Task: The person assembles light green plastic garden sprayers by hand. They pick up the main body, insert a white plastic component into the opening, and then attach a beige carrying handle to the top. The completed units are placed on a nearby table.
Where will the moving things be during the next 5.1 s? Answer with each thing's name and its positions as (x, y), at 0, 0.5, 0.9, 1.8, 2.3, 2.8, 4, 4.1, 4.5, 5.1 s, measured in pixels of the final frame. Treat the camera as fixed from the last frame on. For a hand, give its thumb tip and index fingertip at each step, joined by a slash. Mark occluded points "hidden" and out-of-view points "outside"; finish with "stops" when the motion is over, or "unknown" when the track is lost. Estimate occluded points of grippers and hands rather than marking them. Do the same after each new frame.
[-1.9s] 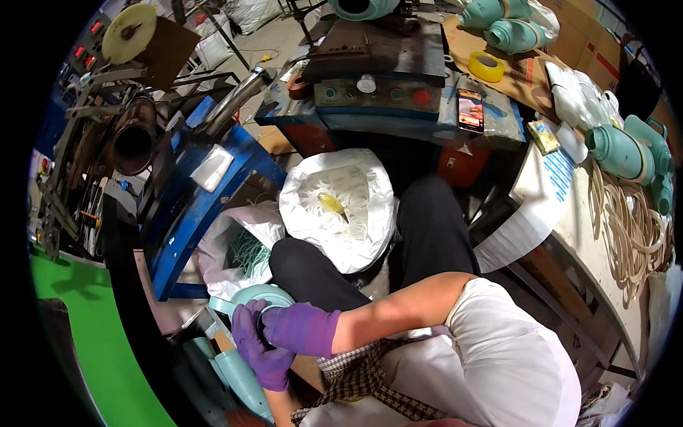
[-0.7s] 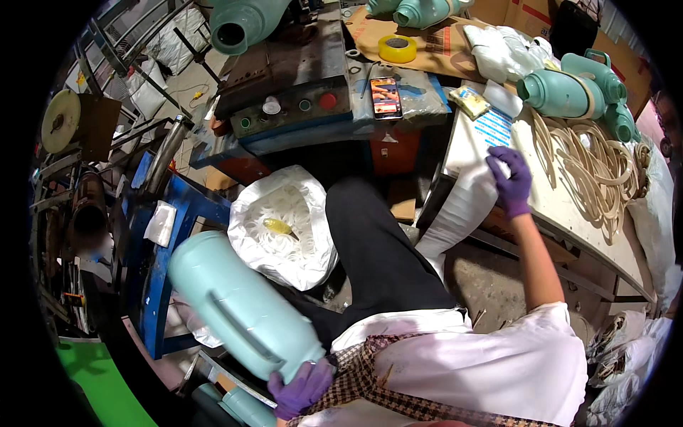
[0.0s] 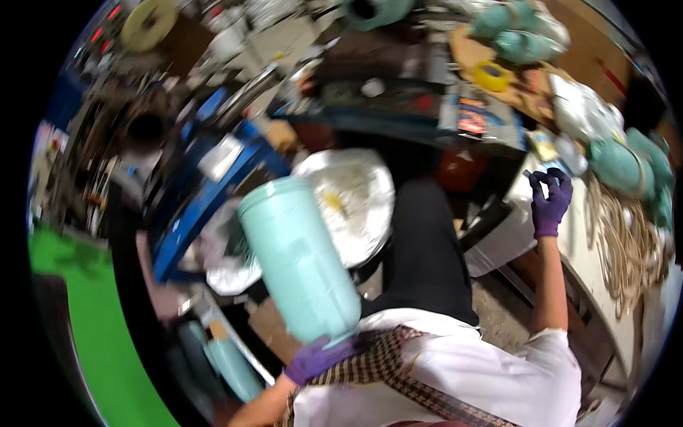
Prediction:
light green plastic jug body: (299, 262) (311, 255) (266, 283) (150, 114) (124, 169) stops
light green plastic jug body: (378, 11) (378, 11) (378, 11) (378, 11) (318, 121) (334, 261) (351, 255) (341, 261) (329, 268) (356, 260)
beige carrying handle: hidden hidden hidden hidden hidden (631, 221) (447, 64) (307, 115) (257, 289) (293, 137)
blue and white sticker: (529, 175) (307, 215) (291, 210) hidden hidden hidden hidden hidden hidden hidden
left hand: (329, 332)/(359, 331) (351, 335)/(375, 327) (307, 357)/(258, 327) (176, 153)/(172, 105) (305, 210)/(257, 124) (275, 175)/(290, 167) (306, 185)/(319, 173) (288, 204)/(311, 179) (286, 207)/(315, 184) (299, 234)/(312, 222)
right hand: (535, 184)/(537, 182) (308, 217)/(318, 207) (300, 191)/(309, 165) (401, 71)/(380, 33) (299, 243)/(278, 218) (619, 223)/(623, 219) (506, 149)/(476, 155) (377, 148)/(361, 168) (319, 288)/(321, 269) (384, 156)/(340, 157)

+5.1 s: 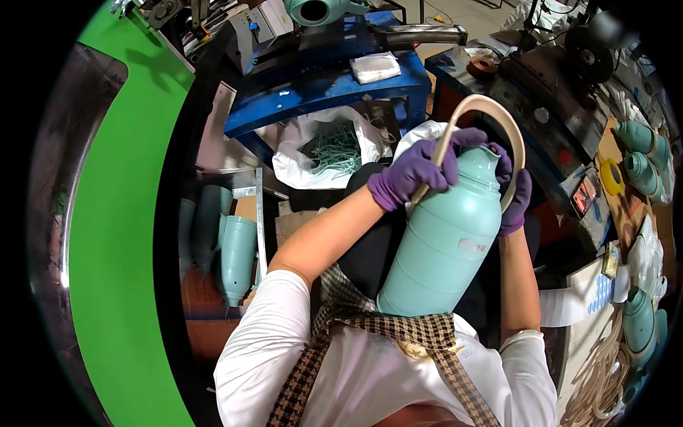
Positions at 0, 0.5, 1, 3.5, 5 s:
light green plastic jug body: (320, 9) (320, 9) outside hidden hidden
light green plastic jug body: (446, 235) (553, 251) (633, 329) hidden hidden
light green plastic jug body: (238, 256) hidden hidden (220, 233) (312, 183)
beige carrying handle: (482, 102) (497, 259) hidden hidden hidden
left hand: (446, 184)/(461, 182) (451, 266)/(485, 236) (350, 22)/outside (237, 249)/(214, 246) (342, 211)/(286, 168)
right hand: (530, 172)/(496, 145) (604, 250)/(595, 228) (634, 287)/(641, 281) unknown

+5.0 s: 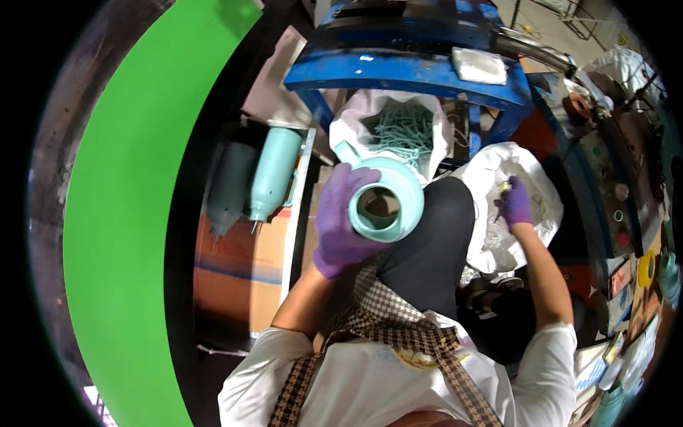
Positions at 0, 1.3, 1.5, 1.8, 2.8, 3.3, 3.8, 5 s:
light green plastic jug body: hidden hidden hidden hidden hidden (510, 294) (480, 262) (490, 289)
light green plastic jug body: (384, 197) (346, 98) (436, 13) hidden hidden hidden hidden hidden
beige carrying handle: hidden hidden hidden hidden hidden hidden outside (526, 146)
left hand: (400, 223)/(350, 159) (272, 145)/(288, 137) (350, 113)/(340, 95) outside (503, 48)/(484, 14) (550, 226)/(558, 193) (550, 190)/(540, 187) (534, 226)/(535, 209)
right hand: (501, 192)/(503, 194) (563, 313)/(567, 295) (558, 324)/(562, 309) (564, 323)/(570, 310) unknown

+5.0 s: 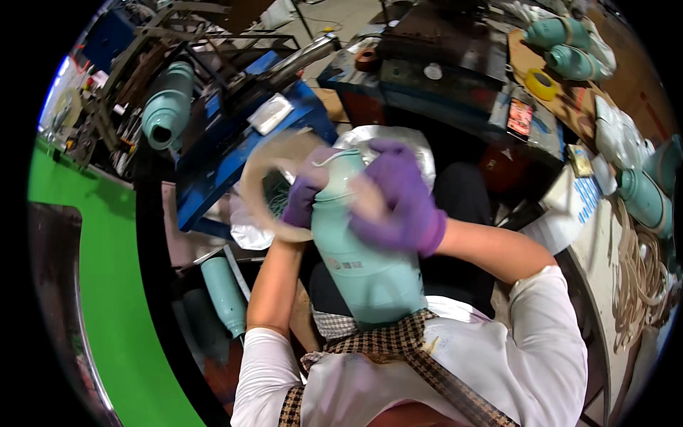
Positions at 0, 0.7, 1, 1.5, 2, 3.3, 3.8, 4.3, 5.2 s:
light green plastic jug body: (363, 246) (369, 241) (366, 255) (613, 152) (670, 202) hidden hidden hidden (637, 239)
light green plastic jug body: (168, 104) (168, 104) (168, 104) (174, 76) (185, 132) hidden hidden hidden outside
light green plastic jug body: (223, 296) (223, 296) (223, 296) (223, 296) (223, 296) (223, 296) (223, 296) (221, 302) (260, 220)
beige carrying handle: (261, 160) (359, 97) (421, 119) (614, 170) hidden hidden hidden hidden hidden
left hand: (334, 184)/(342, 171) (340, 203)/(349, 199) (374, 249)/(384, 212) (230, 94)/(229, 58) (191, 206)/(158, 178) (264, 238)/(268, 229) (256, 327)/(243, 329) (235, 305)/(206, 305) (277, 234)/(251, 215)
right hand: (363, 218)/(357, 197) (432, 133)/(390, 131) (422, 137)/(377, 145) (629, 228)/(632, 216) (656, 222)/(661, 224) unknown

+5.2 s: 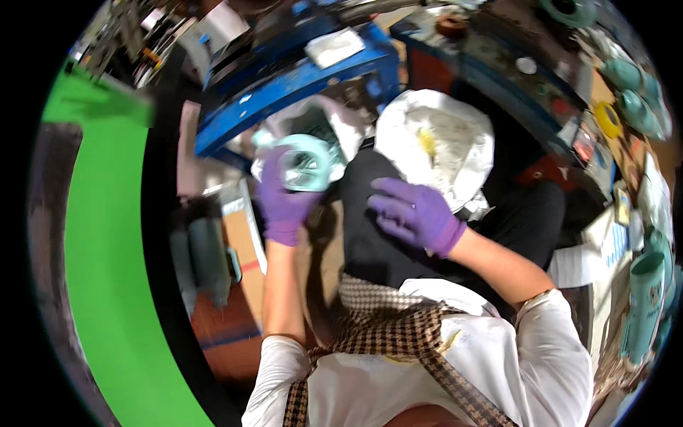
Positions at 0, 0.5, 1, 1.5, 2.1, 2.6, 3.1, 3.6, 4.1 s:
light green plastic jug body: (301, 162) (318, 190) (321, 216) (318, 217) (304, 205) (382, 167) (402, 186) (401, 193) (359, 213)
white plastic insert: hidden hidden (455, 126) (382, 211) hidden hidden hidden hidden hidden
blue and white sticker: hidden hidden hidden hidden hidden hidden (609, 263) (429, 150) (396, 139)
left hand: (320, 183)/(295, 155) (316, 227)/(238, 205) (328, 238)/(273, 208) (353, 232)/(317, 194) (379, 231)/(359, 191) (369, 260)/(363, 232) (378, 297)/(403, 296) (383, 289)/(416, 297) (357, 299)/(308, 248)
right hand: (392, 214)/(384, 197) (453, 156)/(454, 153) (453, 128)/(449, 113) (383, 234)/(378, 217) (364, 233)/(358, 226) (542, 241)/(544, 232) (608, 257)/(611, 259) (436, 143)/(440, 148) (407, 127)/(432, 81)

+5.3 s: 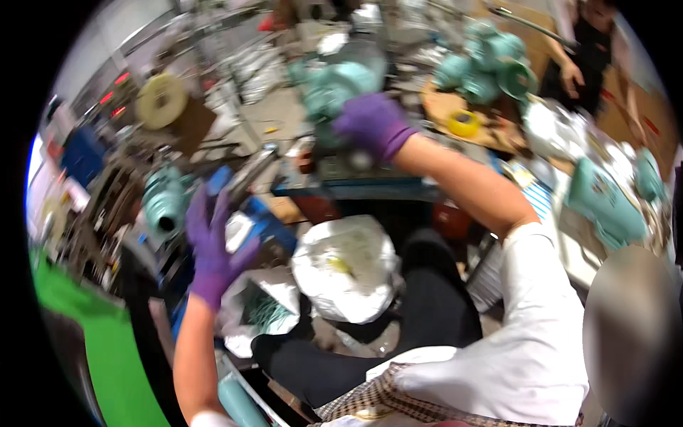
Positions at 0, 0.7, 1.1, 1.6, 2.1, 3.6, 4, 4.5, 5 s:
light green plastic jug body: (339, 94) (345, 324) (351, 326) (360, 313) (357, 314) (347, 326) (342, 332) (572, 142) (604, 154)
light green plastic jug body: (168, 201) (168, 201) (168, 201) (168, 201) (168, 201) (168, 201) (168, 201) (158, 199) (161, 253)
beige carrying handle: hidden hidden (596, 211) (621, 199) (369, 175) (278, 234) (375, 291) (586, 140) (617, 147)
left hand: (253, 237)/(228, 188) (287, 246)/(301, 240) (303, 260)/(311, 260) (322, 255)/(325, 249) (309, 244)/(326, 239) (299, 293)/(304, 274) (352, 342)/(352, 311) (193, 224)/(187, 180) (173, 323)/(135, 300)
right hand: (346, 128)/(345, 129) (589, 236)/(592, 229) (597, 222)/(601, 215) (634, 204)/(638, 194) (441, 205)/(421, 215) (370, 227)/(340, 232) (350, 240)/(327, 246) (598, 198)/(593, 189) (538, 220)/(554, 197)

